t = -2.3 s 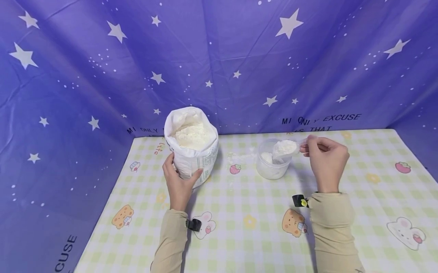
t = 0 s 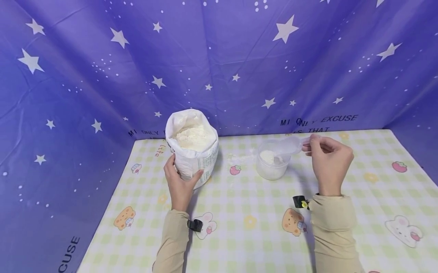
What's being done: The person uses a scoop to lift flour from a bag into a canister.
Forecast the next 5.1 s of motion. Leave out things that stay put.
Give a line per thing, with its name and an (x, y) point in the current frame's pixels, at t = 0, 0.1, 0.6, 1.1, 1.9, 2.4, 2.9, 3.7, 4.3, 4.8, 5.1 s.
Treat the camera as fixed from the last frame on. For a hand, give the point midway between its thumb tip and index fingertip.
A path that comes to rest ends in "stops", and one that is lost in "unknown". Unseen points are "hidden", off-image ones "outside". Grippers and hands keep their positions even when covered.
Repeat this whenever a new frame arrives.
translucent plastic scoop: (289, 146) (288, 145) (272, 132) (251, 126) (226, 124) (217, 124) (210, 127) (198, 132) (196, 136) (193, 137) (191, 138)
right hand: (318, 136) (316, 135) (299, 122) (275, 116) (247, 115) (234, 116) (223, 120) (205, 124) (205, 131) (201, 133) (200, 134)

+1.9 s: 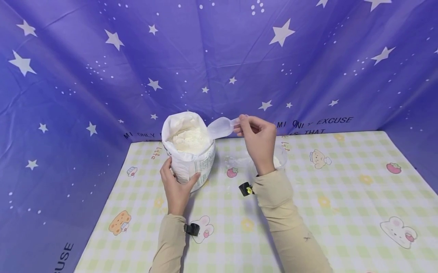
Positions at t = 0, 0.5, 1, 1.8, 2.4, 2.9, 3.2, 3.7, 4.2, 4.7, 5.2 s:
translucent plastic scoop: (223, 127) (214, 127) (207, 129) (194, 135) (192, 138) (190, 140) (188, 141) (193, 143) (194, 141) (195, 140) (198, 138)
right hand: (244, 118) (231, 118) (220, 122) (202, 127) (202, 133) (198, 135) (197, 136) (209, 131) (215, 131) (218, 131) (224, 129)

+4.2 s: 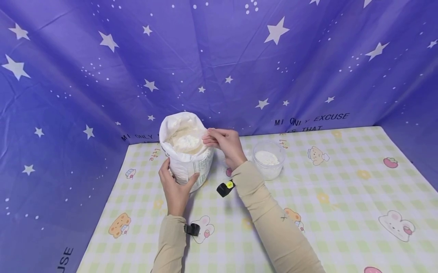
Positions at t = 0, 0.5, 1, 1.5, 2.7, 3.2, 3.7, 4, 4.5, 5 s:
translucent plastic scoop: (192, 141) (193, 140) (196, 138) (202, 137) (234, 135) (246, 136) (258, 135) (262, 136) (268, 137) (274, 139)
right hand: (212, 131) (216, 130) (222, 129) (229, 129) (263, 130) (278, 132) (291, 131) (295, 131) (301, 131) (307, 131)

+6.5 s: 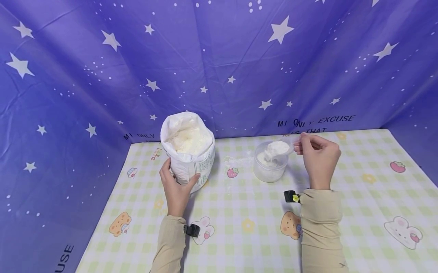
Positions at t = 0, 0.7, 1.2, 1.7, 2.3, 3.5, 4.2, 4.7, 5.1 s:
translucent plastic scoop: (281, 148) (282, 149) (287, 146) (289, 145) (279, 139) (230, 130) (211, 135) (206, 135) (201, 136)
right hand: (308, 133) (308, 136) (312, 133) (313, 133) (306, 127) (248, 120) (226, 124) (220, 127) (214, 129)

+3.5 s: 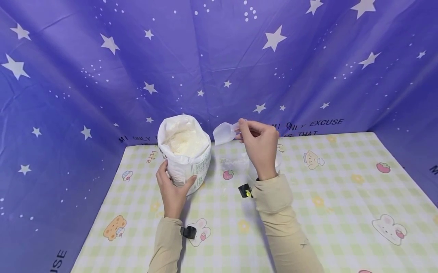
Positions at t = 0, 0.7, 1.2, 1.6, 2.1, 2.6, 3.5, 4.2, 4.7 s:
translucent plastic scoop: (227, 132) (208, 136) (203, 137) (199, 138) (192, 141) (189, 143) (191, 145) stops
right hand: (244, 122) (223, 126) (216, 129) (211, 131) (201, 135) (197, 136) (201, 138) (203, 139) (209, 138)

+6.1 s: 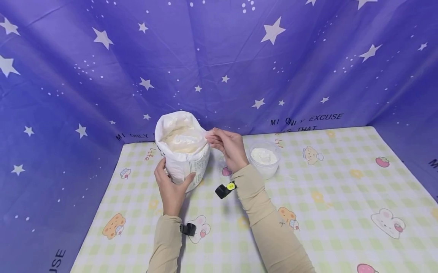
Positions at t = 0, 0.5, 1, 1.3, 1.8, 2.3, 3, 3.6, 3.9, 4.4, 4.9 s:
translucent plastic scoop: (192, 140) (195, 138) (203, 136) (210, 136) (222, 134) (233, 133) (249, 133) (265, 135) (272, 138) (278, 141) (278, 146)
right hand: (217, 130) (224, 131) (232, 130) (240, 130) (252, 130) (263, 130) (280, 131) (298, 134) (304, 136) (310, 136) (310, 138)

